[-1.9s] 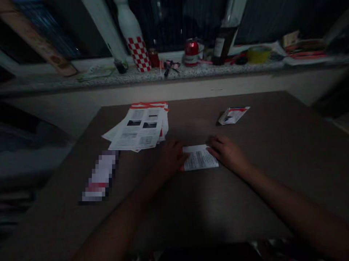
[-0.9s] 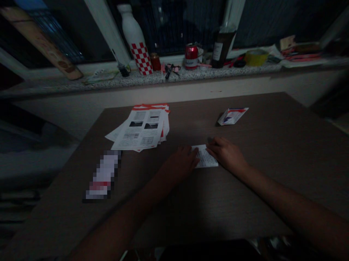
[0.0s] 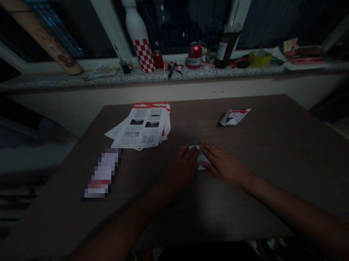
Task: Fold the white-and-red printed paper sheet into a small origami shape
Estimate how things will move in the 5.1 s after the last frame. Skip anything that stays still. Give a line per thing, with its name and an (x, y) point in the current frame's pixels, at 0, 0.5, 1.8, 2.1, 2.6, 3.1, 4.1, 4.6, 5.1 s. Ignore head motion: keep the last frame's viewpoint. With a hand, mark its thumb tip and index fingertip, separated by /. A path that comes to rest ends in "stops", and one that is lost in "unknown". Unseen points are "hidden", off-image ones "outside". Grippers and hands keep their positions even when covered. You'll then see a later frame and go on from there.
folded white-and-red printed paper sheet: (199, 157) (199, 158) (197, 158) (196, 158) (199, 157) (196, 153) (198, 145) (199, 147) (199, 147)
left hand: (199, 163)/(201, 152) (199, 166)/(199, 151) (191, 166)/(193, 151) (188, 168)/(190, 153) (188, 167)/(190, 152) (193, 173)/(204, 165) (193, 174)/(199, 162) (199, 168)/(200, 161) (199, 162)/(199, 161)
right hand: (203, 164)/(198, 146) (203, 166)/(198, 147) (202, 166)/(199, 146) (203, 167)/(201, 146) (209, 164)/(208, 144) (209, 163)/(208, 144) (217, 167)/(207, 152) (215, 170)/(206, 159) (218, 160)/(215, 157)

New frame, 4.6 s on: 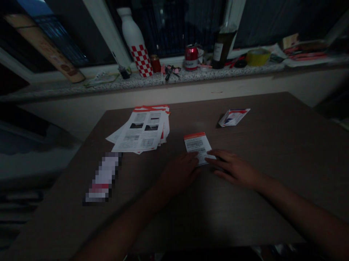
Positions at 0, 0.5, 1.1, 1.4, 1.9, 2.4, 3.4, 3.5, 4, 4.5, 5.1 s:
left hand: (199, 171)/(199, 163) (199, 164)/(199, 163) (184, 159)/(189, 153) (183, 159)/(188, 156) (194, 165)/(196, 158) (198, 171)/(200, 164) (199, 174)/(202, 166) (199, 173)/(202, 162) (200, 176)/(205, 164) (200, 177)/(205, 164) (199, 177)/(204, 166)
right hand: (215, 173)/(205, 162) (218, 162)/(215, 159) (216, 167)/(210, 162) (216, 167)/(210, 161) (218, 168)/(209, 158) (220, 158)/(215, 156) (201, 143)/(203, 143) (200, 143)/(203, 143) (200, 143)/(202, 143) (200, 143)/(201, 142) (206, 160)/(198, 151)

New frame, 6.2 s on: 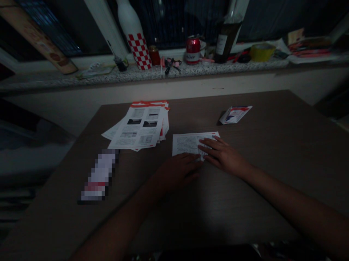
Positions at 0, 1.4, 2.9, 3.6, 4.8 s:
left hand: (198, 176)/(203, 164) (199, 174)/(205, 161) (203, 165)/(203, 153) stops
right hand: (206, 157)/(197, 148) (206, 159)/(198, 150) (207, 161)/(209, 163) (214, 142)/(216, 145) (221, 154)/(213, 141)

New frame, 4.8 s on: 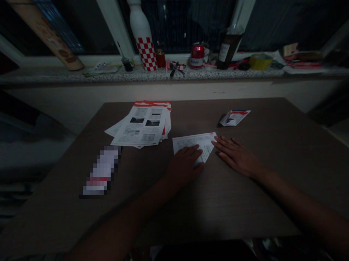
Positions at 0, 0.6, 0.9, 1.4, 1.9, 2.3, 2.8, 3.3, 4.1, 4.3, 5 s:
left hand: (203, 164)/(203, 152) (199, 172)/(205, 163) (199, 175)/(206, 165) (200, 177)/(207, 166) (200, 170)/(201, 162) (196, 164)/(197, 159) (200, 170)/(202, 163) (199, 175)/(203, 165) (195, 173)/(201, 164) (188, 172)/(198, 165) (190, 153)/(191, 143)
right hand: (220, 155)/(213, 142) (219, 157)/(213, 141) (219, 156)/(213, 141) (219, 157)/(212, 144) (218, 159)/(210, 153) (214, 160)/(207, 158) (216, 155)/(209, 152) (211, 163)/(203, 156) (209, 164)/(204, 156) (209, 163)/(204, 157) (209, 175)/(200, 168)

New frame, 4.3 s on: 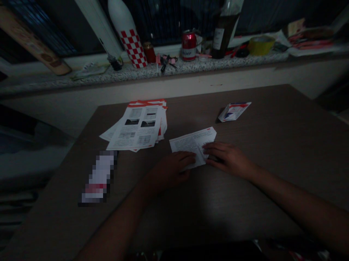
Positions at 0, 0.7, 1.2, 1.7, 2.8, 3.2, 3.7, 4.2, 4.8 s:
left hand: (188, 173)/(197, 165) (188, 153)/(189, 142) (189, 151)/(189, 144) (194, 164)/(197, 153) stops
right hand: (208, 161)/(203, 155) (209, 174)/(199, 167) (208, 174)/(196, 167) (211, 174)/(200, 164) (205, 157)/(197, 144) (206, 157)/(198, 144) (206, 156)/(198, 145) (206, 156)/(198, 147) (206, 156)/(197, 149)

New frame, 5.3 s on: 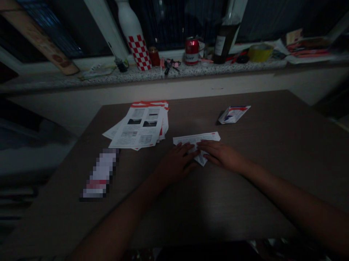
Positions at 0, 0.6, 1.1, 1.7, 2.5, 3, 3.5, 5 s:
left hand: (196, 166)/(200, 152) (195, 167)/(197, 156) (195, 175)/(202, 164) (199, 180)/(204, 164) (200, 181)/(206, 164) (195, 173)/(200, 162) (192, 169)/(197, 161) (186, 162)/(189, 153)

